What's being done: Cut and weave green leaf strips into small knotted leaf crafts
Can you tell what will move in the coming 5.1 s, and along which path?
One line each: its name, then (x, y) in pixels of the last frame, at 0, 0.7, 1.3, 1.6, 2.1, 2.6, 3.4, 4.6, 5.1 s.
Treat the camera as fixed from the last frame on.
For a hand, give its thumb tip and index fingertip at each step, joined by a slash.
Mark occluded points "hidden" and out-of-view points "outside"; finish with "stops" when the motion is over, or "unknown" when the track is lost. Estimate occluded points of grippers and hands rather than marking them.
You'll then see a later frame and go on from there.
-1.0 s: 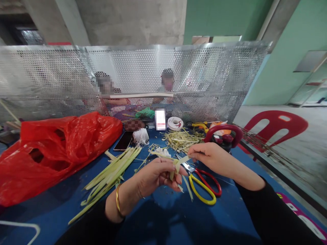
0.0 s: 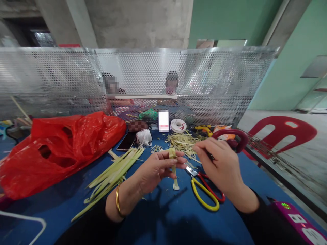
pale green knotted leaf strip: (173, 157) (165, 151) (161, 157) (169, 155) (166, 155) (167, 158) (180, 175) (174, 163) (168, 152)
left hand: (180, 160)/(183, 155) (171, 150)/(174, 148) (168, 150)/(172, 149) (170, 147)/(179, 157) (176, 158)/(174, 161) (182, 169)/(177, 174) (194, 181)/(196, 192) (178, 157)/(185, 164) (172, 150)/(176, 149)
right hand: (197, 146)/(195, 151) (167, 175)/(176, 184) (176, 171)/(175, 175) (175, 161)/(177, 168) (188, 155)/(193, 163) (188, 153)/(185, 152) (177, 158)/(175, 163) (188, 149)/(185, 151) (168, 170)/(166, 174)

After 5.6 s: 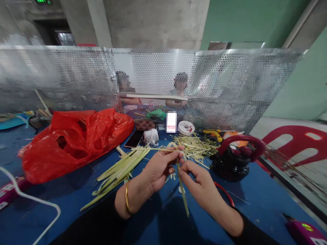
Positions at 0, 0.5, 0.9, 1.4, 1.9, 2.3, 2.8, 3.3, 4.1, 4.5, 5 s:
pale green knotted leaf strip: (177, 155) (177, 156) (180, 155) (179, 158) (185, 163) (185, 166) (189, 174) (189, 175) (192, 174) (185, 166) (180, 156)
left hand: (182, 152)/(183, 149) (181, 152)/(183, 151) (180, 148)/(186, 154) (186, 156)/(183, 159) (186, 157)/(188, 166) (194, 172)/(190, 177) (192, 163)/(197, 179) (197, 188)/(201, 195) (194, 164)/(199, 177) (191, 165)/(190, 172) (180, 151)/(182, 156)
right hand: (180, 170)/(185, 180) (180, 174)/(186, 187) (185, 159)/(184, 166) (188, 163)/(193, 173) (188, 156)/(186, 163) (187, 158)/(191, 166) (197, 150)/(196, 154) (184, 167)/(188, 170) (196, 151)/(189, 160) (194, 162)/(197, 169) (188, 164)/(186, 164)

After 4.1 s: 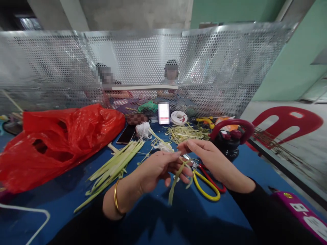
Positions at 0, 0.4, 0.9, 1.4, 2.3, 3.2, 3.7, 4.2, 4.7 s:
pale green knotted leaf strip: (183, 164) (176, 157) (171, 148) (171, 149) (180, 150) (179, 151) (177, 153) (165, 154) (164, 152)
left hand: (184, 154)/(191, 166) (182, 155)/(181, 162) (171, 142)/(173, 147) (173, 145)/(174, 148) (185, 158)/(188, 154) (186, 166)/(184, 168) (182, 164)/(183, 167) (170, 144)/(175, 143) (171, 148)/(176, 142)
right hand: (185, 141)/(180, 151) (185, 152)/(188, 158) (179, 154)/(178, 154) (181, 156)/(185, 163) (179, 146)/(180, 150) (176, 155)/(183, 159) (177, 158)/(180, 163) (174, 172)/(166, 176) (171, 173)/(160, 171)

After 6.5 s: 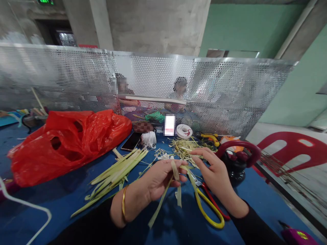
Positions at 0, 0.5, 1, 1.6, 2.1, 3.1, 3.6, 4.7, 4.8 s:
pale green knotted leaf strip: (175, 169) (173, 166) (178, 166) (180, 166) (180, 166) (181, 164) (179, 165) (183, 176) (182, 172)
left hand: (182, 162)/(187, 164) (181, 161)/(183, 160) (183, 158)/(186, 160) (183, 158)/(186, 161) (182, 159)/(185, 162) (183, 159)/(186, 162) (182, 163)/(185, 164) (191, 177)/(190, 184) (188, 174)/(189, 180)
right hand: (194, 156)/(191, 157) (174, 186)/(166, 184) (186, 171)/(183, 172) (185, 164)/(184, 169) (186, 161)/(187, 170) (186, 161)/(189, 171) (182, 164)/(185, 174) (185, 165)/(188, 172) (187, 164)/(187, 166)

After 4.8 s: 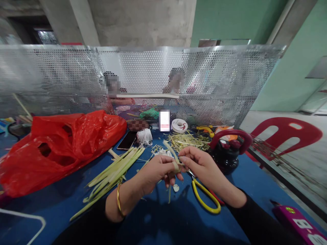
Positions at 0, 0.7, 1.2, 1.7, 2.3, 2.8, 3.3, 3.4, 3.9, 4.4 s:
pale green knotted leaf strip: (176, 166) (177, 162) (177, 164) (178, 161) (179, 160) (178, 159) (174, 164) (174, 166) (181, 173) (189, 179)
left hand: (182, 167)/(183, 173) (180, 164)/(184, 166) (184, 166)/(186, 170) (178, 165)/(185, 165) (177, 165)/(183, 166) (180, 164)/(182, 163) (185, 170)/(186, 172) (184, 172)/(186, 174) (187, 183)/(189, 186) (196, 189)/(194, 194)
right hand: (181, 158)/(181, 160) (190, 152)/(188, 155) (190, 151)/(187, 152) (194, 151)/(188, 151) (191, 153)/(185, 153) (189, 154)/(184, 156) (182, 162)/(174, 162) (181, 164)/(174, 166) (180, 165)/(180, 174) (200, 153)/(195, 156)

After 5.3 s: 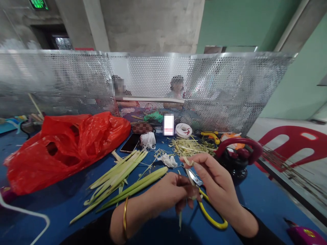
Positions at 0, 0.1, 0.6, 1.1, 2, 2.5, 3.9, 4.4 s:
pale green knotted leaf strip: (193, 189) (194, 190) (193, 191) (183, 177) (176, 160) (171, 156) (171, 157) (180, 161)
left hand: (199, 192)/(198, 201) (200, 197)/(199, 204) (193, 180)/(199, 198) (182, 171)/(194, 186) (175, 157)/(183, 161) (169, 152)/(178, 154) (171, 150)/(176, 150) (180, 161)/(185, 162)
right hand: (196, 163)/(191, 168) (194, 166)/(189, 170) (190, 161)/(184, 154) (183, 165)/(185, 176) (193, 161)/(193, 170) (177, 172)/(181, 185) (177, 176)/(182, 193) (185, 166)/(180, 166)

